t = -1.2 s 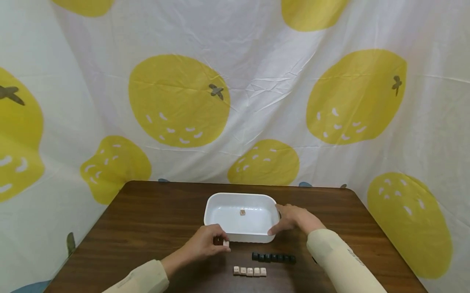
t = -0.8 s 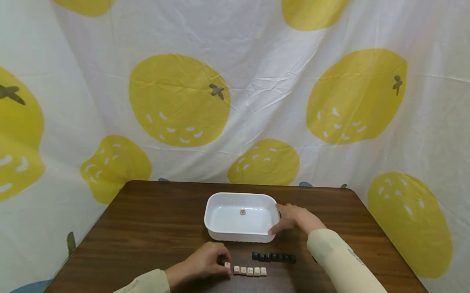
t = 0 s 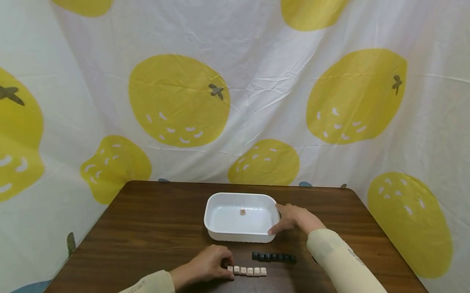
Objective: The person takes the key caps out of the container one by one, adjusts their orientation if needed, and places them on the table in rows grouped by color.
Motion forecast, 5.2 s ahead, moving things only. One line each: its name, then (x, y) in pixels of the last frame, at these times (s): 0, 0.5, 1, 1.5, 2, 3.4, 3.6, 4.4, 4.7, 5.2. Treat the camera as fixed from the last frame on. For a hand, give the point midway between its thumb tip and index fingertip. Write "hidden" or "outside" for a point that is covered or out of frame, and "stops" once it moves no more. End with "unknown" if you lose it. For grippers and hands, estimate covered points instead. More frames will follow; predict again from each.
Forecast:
pale pink key cap: (242, 212) (242, 212) (242, 212) (243, 213) hidden (235, 206) (234, 205) (229, 206) (230, 204) (228, 208)
left hand: (237, 265) (239, 258) (242, 207) (246, 204) (245, 209) (243, 204) (244, 202) (241, 202) (239, 202) (239, 206)

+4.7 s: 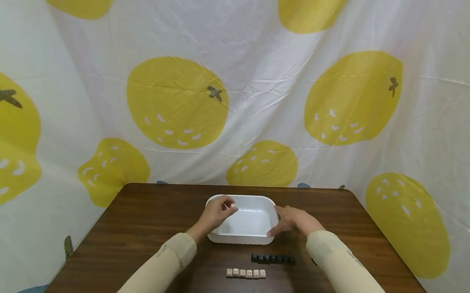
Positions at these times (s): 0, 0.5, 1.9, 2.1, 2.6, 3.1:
pale pink key cap: (228, 206) (226, 209) (221, 270) stops
left hand: (238, 203) (237, 207) (227, 266) stops

